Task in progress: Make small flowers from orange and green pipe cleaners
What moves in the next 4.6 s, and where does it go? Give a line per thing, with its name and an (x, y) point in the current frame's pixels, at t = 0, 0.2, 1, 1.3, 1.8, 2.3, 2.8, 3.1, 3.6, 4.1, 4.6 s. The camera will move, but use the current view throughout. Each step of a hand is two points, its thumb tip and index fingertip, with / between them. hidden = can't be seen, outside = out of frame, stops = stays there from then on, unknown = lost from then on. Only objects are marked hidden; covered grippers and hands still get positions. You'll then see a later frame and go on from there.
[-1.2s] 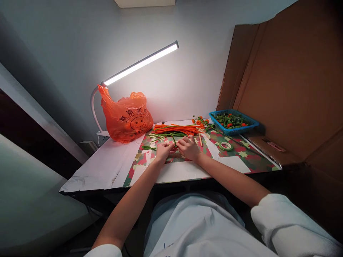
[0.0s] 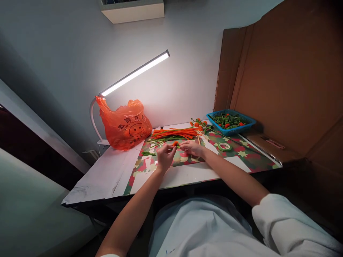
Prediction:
orange pipe cleaner flower with green stem: (176, 145) (174, 145) (176, 146) (176, 146) (177, 147) (178, 148) (180, 148) (181, 150) (179, 148) (174, 146) (176, 148)

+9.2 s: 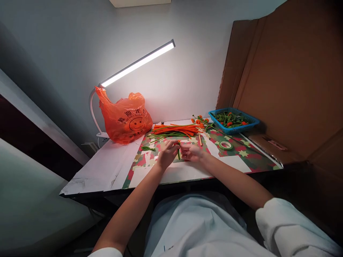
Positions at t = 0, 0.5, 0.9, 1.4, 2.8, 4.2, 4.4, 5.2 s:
left hand: (176, 147)/(180, 150) (178, 146)/(175, 146) (180, 147)/(176, 148) (179, 150)/(183, 152) (178, 146)/(175, 148) (180, 149)/(180, 144) (181, 150)/(181, 143) (181, 148)/(181, 139)

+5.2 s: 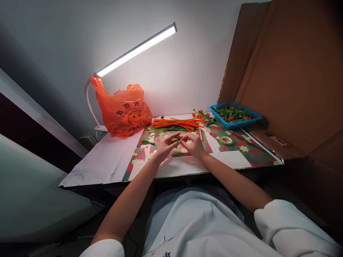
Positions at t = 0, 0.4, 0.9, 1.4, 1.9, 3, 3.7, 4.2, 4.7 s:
left hand: (181, 142)/(181, 133) (182, 145)/(183, 136) (179, 140)/(177, 143) (178, 140)/(175, 144) (179, 142)/(175, 146) (180, 140)/(180, 137) (178, 139)/(176, 140) (180, 140)/(178, 139) (179, 139)/(179, 141)
right hand: (180, 141)/(182, 143) (180, 141)/(185, 147) (179, 142)/(183, 147) (179, 139)/(178, 136) (179, 142)/(180, 144) (181, 138)/(185, 143) (179, 142)/(183, 145) (178, 141)/(181, 143) (178, 139)/(181, 142)

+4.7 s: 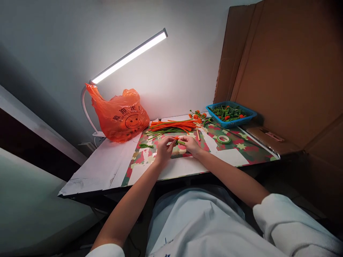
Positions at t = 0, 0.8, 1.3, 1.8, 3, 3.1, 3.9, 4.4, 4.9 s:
right hand: (176, 140)/(179, 143) (178, 140)/(180, 145) (179, 139)/(178, 140) (179, 140)/(179, 141) (179, 140)/(181, 146) (179, 138)/(180, 143) (176, 142)/(176, 135) stops

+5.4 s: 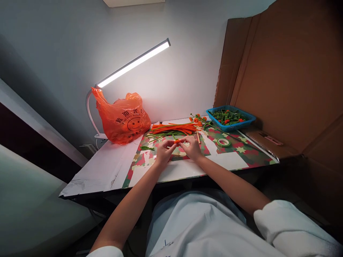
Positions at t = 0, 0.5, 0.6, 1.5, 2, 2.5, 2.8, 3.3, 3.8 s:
roll of green floral tape: (223, 142) (223, 142) (223, 142) (223, 142) (223, 142) (224, 142) (224, 142) (189, 160) (187, 164)
left hand: (178, 143)/(176, 144) (176, 145)/(176, 144) (176, 145)/(176, 144) (180, 148)/(178, 147) (177, 148)/(178, 146) (171, 146)/(172, 143) (173, 149)/(176, 149) (187, 167)/(183, 162) (178, 165)/(178, 169)
right hand: (179, 142)/(178, 143) (178, 143)/(179, 139) (178, 143)/(179, 138) (177, 144)/(179, 143) (184, 135)/(182, 136) (214, 140)/(211, 138) (228, 146)/(226, 146) (193, 167)/(192, 166) (191, 171)/(190, 171)

